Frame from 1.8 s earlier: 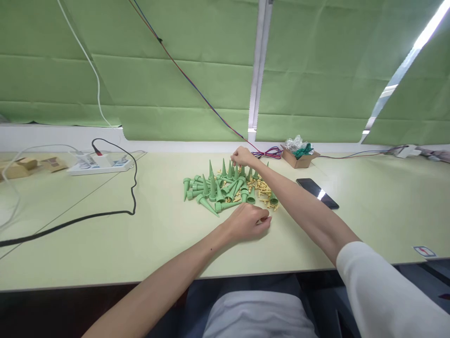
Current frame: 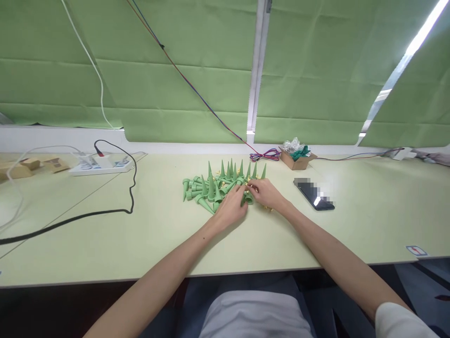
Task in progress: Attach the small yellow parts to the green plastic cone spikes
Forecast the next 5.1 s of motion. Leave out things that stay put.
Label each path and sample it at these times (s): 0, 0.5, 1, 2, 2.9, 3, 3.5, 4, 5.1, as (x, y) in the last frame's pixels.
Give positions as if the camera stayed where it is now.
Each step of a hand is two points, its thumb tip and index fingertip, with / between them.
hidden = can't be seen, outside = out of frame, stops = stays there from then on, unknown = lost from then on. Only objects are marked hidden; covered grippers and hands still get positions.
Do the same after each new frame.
left hand: (245, 202)/(250, 192) (240, 204)/(247, 195) (243, 196)/(242, 178) (246, 183)/(242, 183) (236, 180)/(233, 183) stops
right hand: (249, 188)/(249, 193) (248, 189)/(248, 195) (247, 190)/(242, 186) (243, 188)/(243, 194) (236, 204)/(234, 201) (237, 204)/(235, 201) (242, 199)/(238, 202) unknown

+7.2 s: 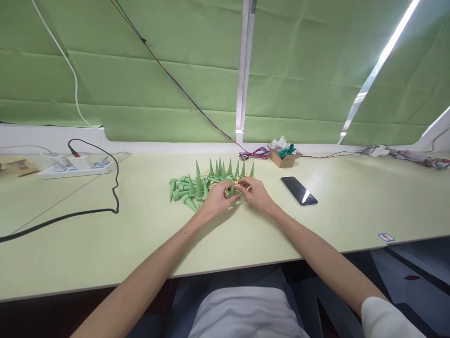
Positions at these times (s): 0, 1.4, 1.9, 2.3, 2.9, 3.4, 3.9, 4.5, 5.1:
green plastic cone spike: (233, 189) (226, 185) (224, 182) (224, 181) (229, 185) (232, 182) (237, 192) (237, 178) (236, 187)
left hand: (239, 195)/(237, 195) (231, 182)/(227, 187) (232, 183)/(228, 188) (232, 183)/(229, 188) (235, 188)/(234, 190) (229, 178)/(226, 185) (238, 184)/(232, 194) (234, 184)/(233, 181) (237, 183)/(235, 194)
right hand: (237, 186)/(237, 187) (236, 187)/(235, 191) (235, 189)/(234, 193) (234, 189)/(233, 193) (234, 186)/(239, 193) (238, 179)/(242, 185) (239, 179)/(242, 187) (242, 176)/(245, 183) (239, 179)/(242, 186)

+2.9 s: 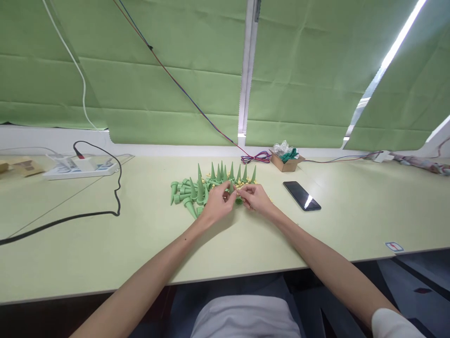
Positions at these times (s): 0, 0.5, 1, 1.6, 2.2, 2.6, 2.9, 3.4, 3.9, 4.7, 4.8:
green plastic cone spike: (231, 189) (234, 186) (239, 196) (240, 182) (238, 191) (236, 190) (237, 183) (242, 193) (237, 188) stops
small yellow plastic part: (237, 191) (241, 187) (242, 187) (244, 187) (241, 185) (243, 186) (244, 184) (242, 185) (244, 187) (245, 183) (244, 182)
left hand: (237, 192)/(236, 194) (231, 181)/(228, 189) (240, 188)/(234, 198) (237, 188)/(235, 184) (239, 187)/(237, 198) (238, 194)/(241, 190) (237, 188)/(234, 186) (240, 185)/(236, 198) (242, 194)/(239, 189) (235, 182)/(232, 191) (235, 179)/(234, 193)
right hand: (235, 190)/(241, 197) (241, 182)/(244, 189) (241, 183)/(244, 191) (244, 180)/(247, 187) (241, 183)/(244, 190) (241, 184)/(245, 192) (243, 179)/(246, 187) (242, 182)/(244, 189) (242, 184)/(246, 191) (244, 179)/(246, 186) (243, 180)/(245, 187)

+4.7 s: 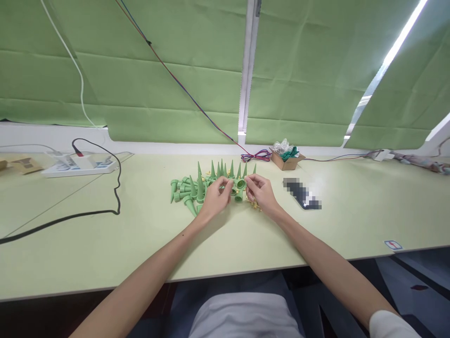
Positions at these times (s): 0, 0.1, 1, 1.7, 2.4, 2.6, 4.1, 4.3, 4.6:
green plastic cone spike: (240, 184) (239, 186) (238, 184) (235, 186) (243, 193) (237, 186) (236, 186) (238, 189) (236, 183)
left hand: (235, 180)/(232, 189) (235, 177)/(234, 192) (239, 193)/(237, 193) (238, 191)/(232, 186) (242, 185)/(240, 199) (244, 192)/(236, 198) (234, 176)/(239, 194) (238, 181)/(241, 194) (242, 189)/(234, 195)

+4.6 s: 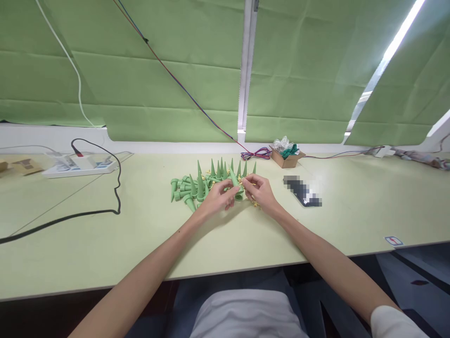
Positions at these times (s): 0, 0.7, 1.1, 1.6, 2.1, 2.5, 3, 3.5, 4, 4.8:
green plastic cone spike: (236, 181) (239, 187) (236, 185) (240, 193) (241, 184) (243, 182) (236, 182) (238, 183) (237, 189) (239, 183)
left hand: (242, 187)/(234, 194) (240, 192)/(246, 186) (233, 181)/(233, 182) (242, 186)/(235, 195) (240, 189)/(243, 184) (237, 178)/(237, 193) (244, 188)/(236, 197) (244, 193)/(237, 192) (242, 194)/(242, 193) (240, 184)/(232, 186)

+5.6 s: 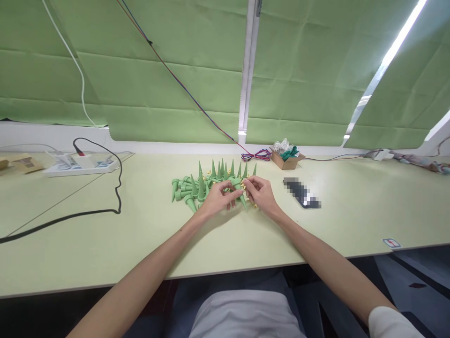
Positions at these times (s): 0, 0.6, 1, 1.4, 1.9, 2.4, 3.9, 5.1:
left hand: (246, 192)/(236, 195) (243, 195)/(239, 191) (241, 193)/(242, 189) (238, 189)/(239, 180) (241, 179)/(241, 195) (246, 190)/(236, 195) (240, 181)/(238, 191) (241, 190)/(242, 186)

